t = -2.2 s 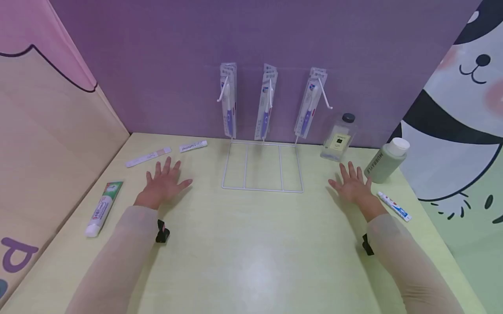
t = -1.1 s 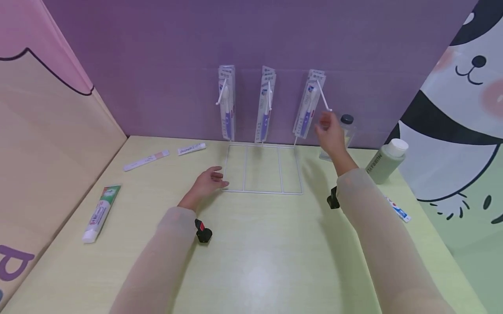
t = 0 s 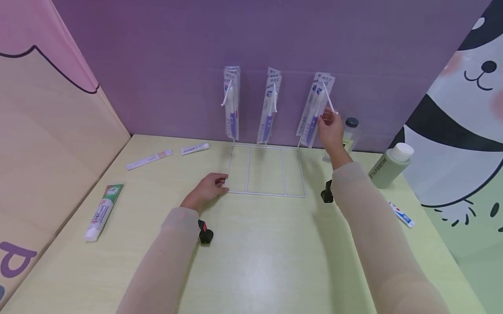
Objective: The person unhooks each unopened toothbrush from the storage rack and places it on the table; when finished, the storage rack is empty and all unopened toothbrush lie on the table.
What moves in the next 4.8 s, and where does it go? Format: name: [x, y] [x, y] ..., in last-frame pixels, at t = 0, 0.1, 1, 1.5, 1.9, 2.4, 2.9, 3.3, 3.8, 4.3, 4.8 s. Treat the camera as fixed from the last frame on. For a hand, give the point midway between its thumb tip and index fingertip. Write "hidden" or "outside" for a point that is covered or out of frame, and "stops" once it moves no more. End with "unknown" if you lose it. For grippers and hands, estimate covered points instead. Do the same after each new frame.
packaged purple toothbrush: [317, 111] [322, 110] [324, 191] stops
packaged purple toothbrush: [307, 109] [307, 109] [307, 109] [307, 109] [307, 109] [307, 109] [311, 105] [312, 109] [337, 121] [336, 190] [336, 199]
right hand: [312, 115] [317, 114] [317, 181] [316, 187] [317, 172] [312, 115] [306, 109] [307, 110] [332, 118] [327, 177] [329, 185]

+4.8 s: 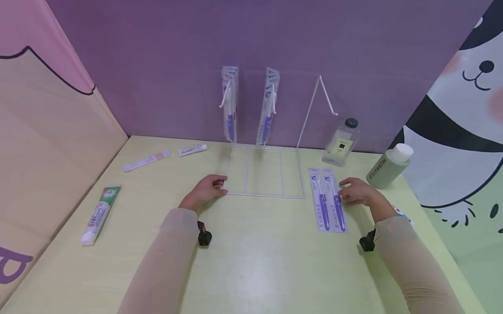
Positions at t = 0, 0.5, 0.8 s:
packaged purple toothbrush: [335, 201] [338, 222] hidden
right hand: [328, 186] [285, 144] [270, 121]

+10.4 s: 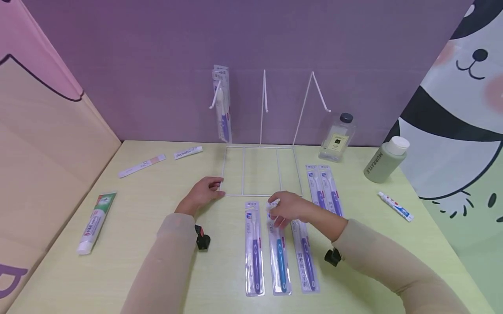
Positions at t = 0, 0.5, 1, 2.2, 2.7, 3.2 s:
packaged purple toothbrush: [222, 106] [222, 106] [222, 106] [224, 111] [226, 114] [235, 125]
left hand: [217, 185] [217, 185] [217, 181] [213, 107] [215, 106] [222, 114]
right hand: [262, 206] [290, 183] stops

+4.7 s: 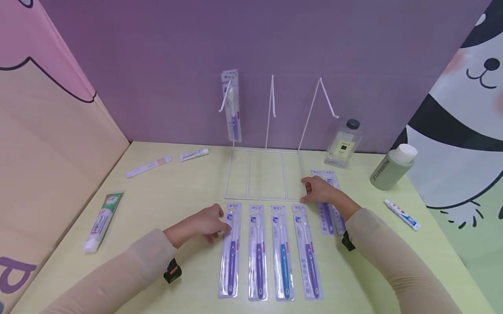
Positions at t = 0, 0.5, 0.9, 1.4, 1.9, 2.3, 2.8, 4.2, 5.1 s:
packaged purple toothbrush: [232, 106] [232, 106] [231, 105] [233, 109] [238, 112] [239, 114] [220, 163] [214, 199] [214, 199]
packaged purple toothbrush: hidden hidden hidden hidden hidden [230, 100] [230, 100] [230, 100] [237, 109]
left hand: [221, 218] [216, 133] [218, 120] [223, 122] [231, 127] [230, 127] [211, 167] [219, 121] [229, 123]

